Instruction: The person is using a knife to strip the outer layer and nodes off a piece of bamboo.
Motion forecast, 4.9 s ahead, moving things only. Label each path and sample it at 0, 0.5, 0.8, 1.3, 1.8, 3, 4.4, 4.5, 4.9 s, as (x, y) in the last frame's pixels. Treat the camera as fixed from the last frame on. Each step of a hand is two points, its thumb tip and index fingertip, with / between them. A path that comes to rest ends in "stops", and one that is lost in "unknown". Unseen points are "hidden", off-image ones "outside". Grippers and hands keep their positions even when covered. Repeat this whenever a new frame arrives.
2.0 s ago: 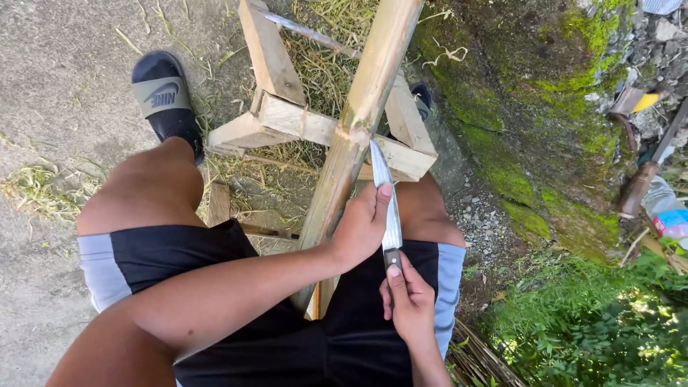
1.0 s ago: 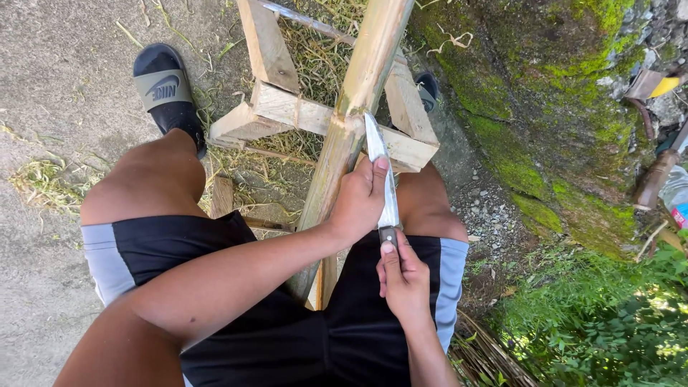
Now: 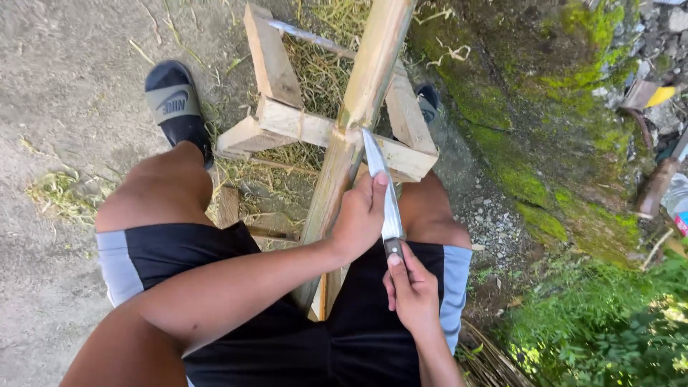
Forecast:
knife with dark wooden handle: (390, 215) (389, 211) (391, 206) (390, 205) (390, 213) (389, 206) (384, 202) (387, 193) (382, 217)
left hand: (384, 175)/(387, 190) (382, 167)/(386, 184) (385, 162)/(385, 182) (386, 164)/(386, 185) (387, 170)/(387, 189) (382, 162)/(384, 184) (382, 153)/(385, 176) (383, 149)/(385, 173) (379, 164)/(381, 177)
right hand: (393, 259)/(392, 238) (392, 254)/(392, 232) (392, 251)/(389, 231) (392, 252)/(385, 237) (393, 256)/(386, 237) (390, 251)/(388, 230) (383, 247)/(363, 241) (383, 243)/(364, 239) (382, 264)/(364, 258)

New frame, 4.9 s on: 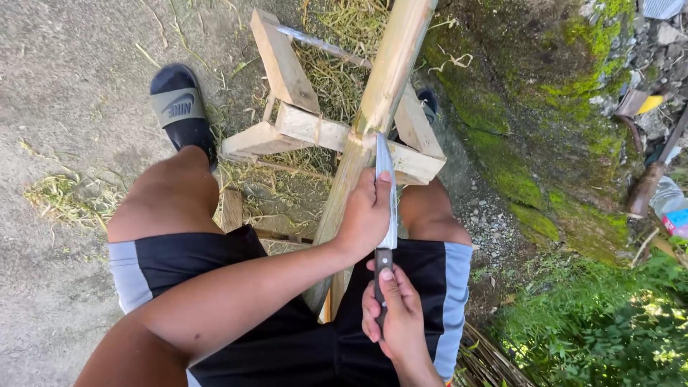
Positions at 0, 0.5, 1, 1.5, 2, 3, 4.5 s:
right hand: (389, 272)/(370, 266) (379, 260)/(362, 256) (378, 265)/(359, 260) (383, 266)/(364, 261) (386, 270)/(367, 264) (377, 266)/(359, 261) (377, 260)/(359, 257)

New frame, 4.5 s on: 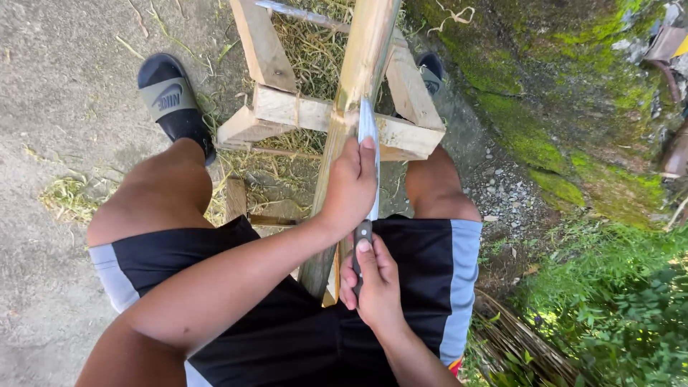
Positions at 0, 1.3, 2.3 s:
knife with dark wooden handle: (370, 196) (406, 164) (382, 98)
long bamboo pole: (343, 127) (342, 123) (347, 113)
left hand: (368, 142)/(368, 159) (370, 164)/(347, 172) (357, 148)/(324, 165)
right hand: (364, 244)/(348, 241) (410, 204)/(426, 204) (409, 96)/(438, 104)

